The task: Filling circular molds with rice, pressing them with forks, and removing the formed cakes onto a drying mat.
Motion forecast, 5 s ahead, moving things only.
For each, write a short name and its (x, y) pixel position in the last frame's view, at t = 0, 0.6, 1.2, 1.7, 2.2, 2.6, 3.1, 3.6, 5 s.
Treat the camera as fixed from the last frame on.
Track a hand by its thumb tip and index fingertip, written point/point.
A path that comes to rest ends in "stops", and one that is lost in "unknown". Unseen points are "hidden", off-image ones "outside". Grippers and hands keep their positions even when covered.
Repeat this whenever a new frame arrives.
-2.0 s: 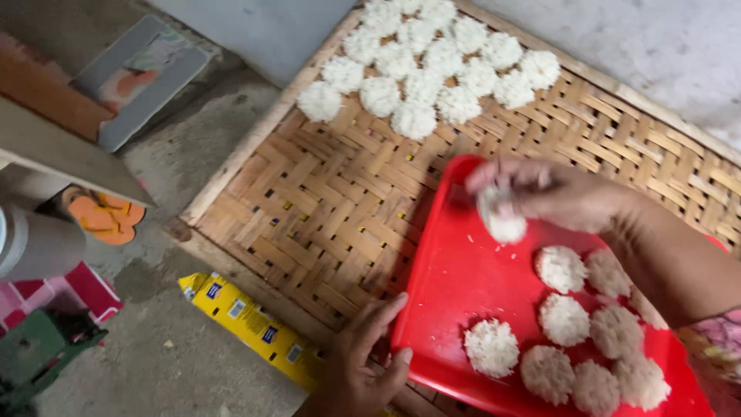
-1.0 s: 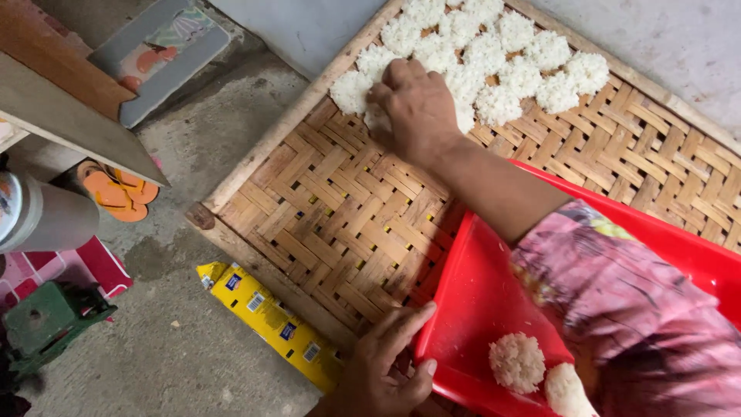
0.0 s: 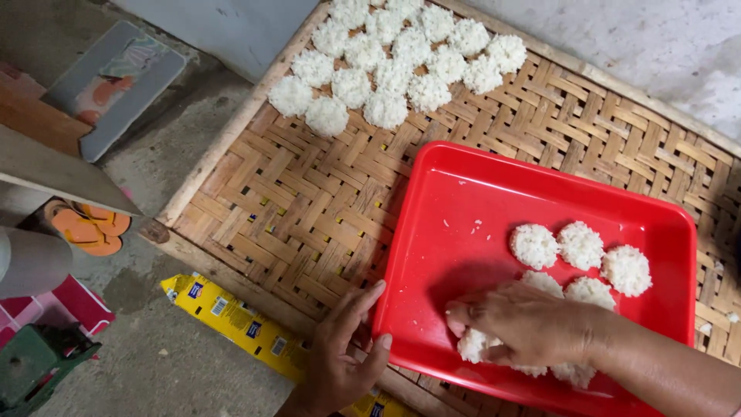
round white rice cake: (476, 341) (323, 156) (271, 130) stops
round white rice cake: (534, 246) (534, 246) (534, 246) (534, 246) (534, 246) (534, 246) (546, 253) (431, 182) (243, 160)
left hand: (384, 341)/(384, 285) (391, 356)/(392, 298) (380, 360)/(385, 301) (388, 360)/(389, 302) (382, 348)/(384, 294) (391, 342)/(390, 288) (392, 339)/(391, 285) (395, 347)/(396, 293) (388, 350)/(390, 295)
right hand: (495, 357)/(466, 331) (335, 135)/(320, 135) (283, 115)/(268, 105) (296, 136)/(263, 105) (278, 156)/(257, 98) (560, 236)/(535, 214) (553, 264)/(532, 244) (456, 186)/(418, 155) (282, 171)/(262, 154)

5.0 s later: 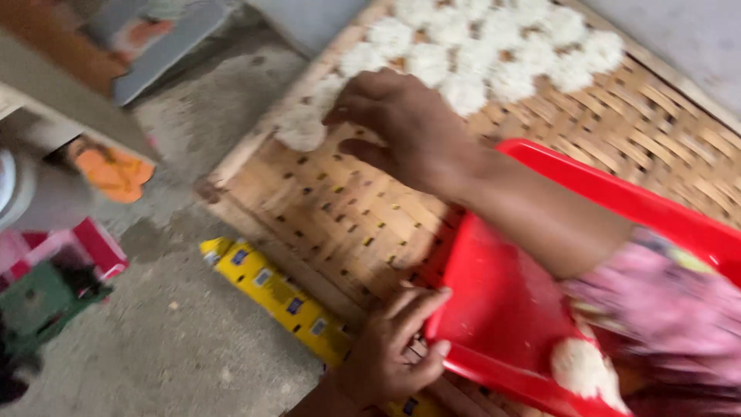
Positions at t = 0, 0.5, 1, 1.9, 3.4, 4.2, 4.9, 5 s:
round white rice cake: hidden (644, 257) (648, 263) (370, 124) stops
round white rice cake: (602, 309) (602, 309) (602, 309) (602, 309) (602, 309) (594, 300) (346, 153) (336, 155)
left hand: (440, 349)/(448, 292) (435, 335)/(444, 283) (436, 339)/(443, 286) (440, 354)/(448, 299) (430, 341)/(438, 289) (436, 343)/(444, 288) (447, 370)/(458, 319) (446, 370)/(457, 320)
right hand: (348, 146)/(332, 125) (644, 262)/(636, 218) (630, 281)/(612, 248) (374, 83)/(359, 102) (626, 269)/(598, 257) (596, 328)/(572, 295) (349, 151)/(345, 129) (336, 154)/(340, 130)

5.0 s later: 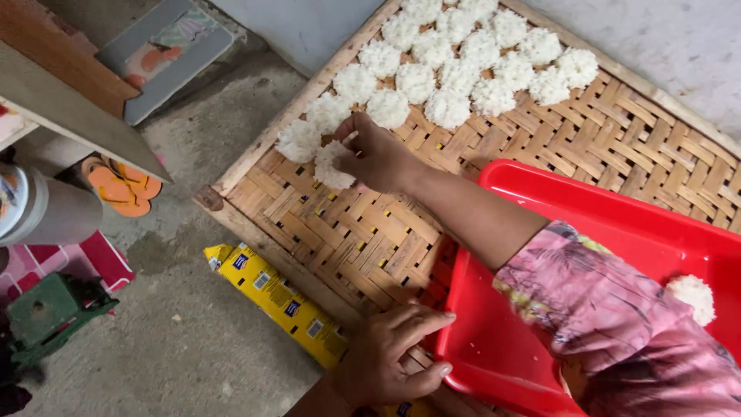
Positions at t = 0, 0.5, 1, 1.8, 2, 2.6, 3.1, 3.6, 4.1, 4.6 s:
round white rice cake: (690, 300) (690, 300) (684, 296) (678, 290) (678, 300) (513, 201) (267, 166) (264, 174) (268, 186) (272, 173)
left hand: (441, 368)/(452, 319) (439, 369)/(448, 317) (441, 361)/(450, 311) (443, 351)/(453, 305) (441, 353)/(452, 306) (450, 362)/(460, 314) (440, 365)/(446, 317) (434, 364)/(443, 315) (437, 365)/(446, 317) (441, 355)/(448, 305)
right hand: (337, 163)/(340, 141) (307, 181)/(330, 135) (466, 150)/(466, 131) (672, 308)/(671, 260) (682, 316)/(667, 274) (527, 185)/(492, 170) (271, 157)/(246, 151) (259, 140)/(248, 157) (268, 167)/(264, 184) (589, 263)/(575, 252)

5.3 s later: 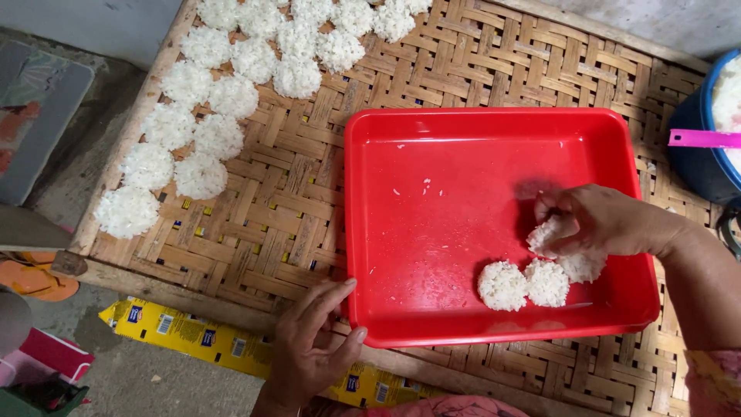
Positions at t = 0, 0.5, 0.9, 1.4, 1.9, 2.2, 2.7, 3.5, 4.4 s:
round white rice cake: (551, 235) (461, 157) (191, 230) (166, 240) (164, 234) (174, 230) stops
round white rice cake: (582, 263) (582, 263) (582, 263) (582, 263) (582, 263) (582, 263) (582, 263) (588, 272) (272, 122)
left hand: (360, 333)/(353, 283) (359, 341)/(349, 290) (356, 354)/(345, 304) (346, 361)/(347, 308) (344, 362)/(345, 308) (352, 346)/(342, 297) (359, 344)/(350, 296) (354, 345)/(347, 297) (349, 352)/(343, 302)
right hand: (555, 258)/(548, 235) (481, 140)/(447, 137) (194, 222)/(159, 215) (173, 220)/(146, 227) (181, 248)/(127, 205) (303, 201)/(296, 197) (604, 265)/(561, 222) (589, 289)/(580, 285) (283, 125)/(265, 103)

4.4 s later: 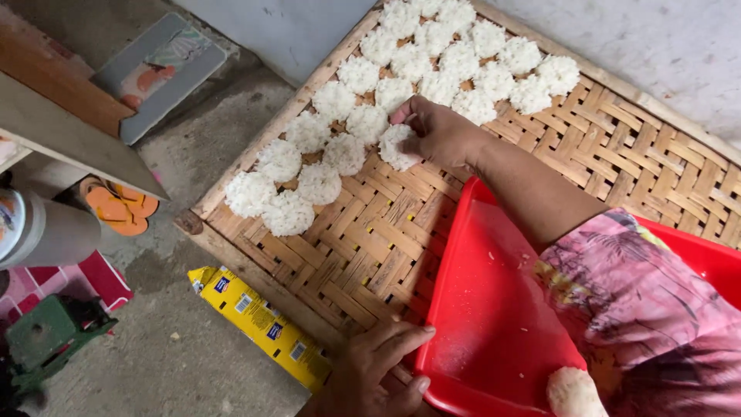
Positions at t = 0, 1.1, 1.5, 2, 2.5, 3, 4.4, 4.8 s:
red plastic tray: (573, 319) (573, 319) (573, 319) (589, 328) (601, 327) (594, 324) (596, 334) (606, 333)
round white rice cake: (572, 393) (572, 393) (572, 393) (571, 406) (497, 235) (378, 181) stops
round white rice cake: (634, 404) (634, 404) (634, 404) (634, 404) (634, 404) hidden (639, 407) (654, 402)
left hand: (422, 385)/(431, 334) (420, 383)/(429, 332) (422, 371)/(432, 322) (429, 379)/(435, 317) (435, 413)/(455, 364) (424, 408)/(444, 356) (443, 403)/(454, 348) (440, 405)/(452, 348)
right hand: (404, 150)/(395, 127) (470, 164)/(451, 169) (599, 377)/(558, 352) outside/(562, 387) (515, 239)/(480, 202) (384, 184)/(383, 166) outside/(632, 386) outside/(633, 376)

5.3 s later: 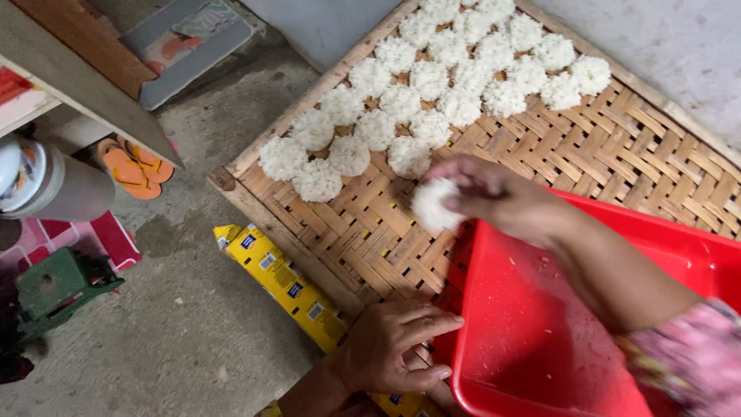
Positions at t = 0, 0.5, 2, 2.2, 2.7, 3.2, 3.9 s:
red plastic tray: (602, 319) (595, 311) (570, 371) (585, 371) (644, 409) (639, 409) (632, 402)
round white rice cake: (438, 205) (379, 190) (332, 153) stops
bunch of grey ring molds: hidden hidden outside outside outside outside (585, 292)
left hand: (444, 373)/(459, 322) (438, 371)/(455, 321) (434, 329)/(453, 284) (444, 326)/(464, 286) (575, 277)/(590, 249) (563, 268)/(579, 237) (547, 260)/(578, 227)
right hand: (450, 207)/(429, 179) (383, 189)/(381, 176) outside outside outside outside (607, 306)/(603, 297)

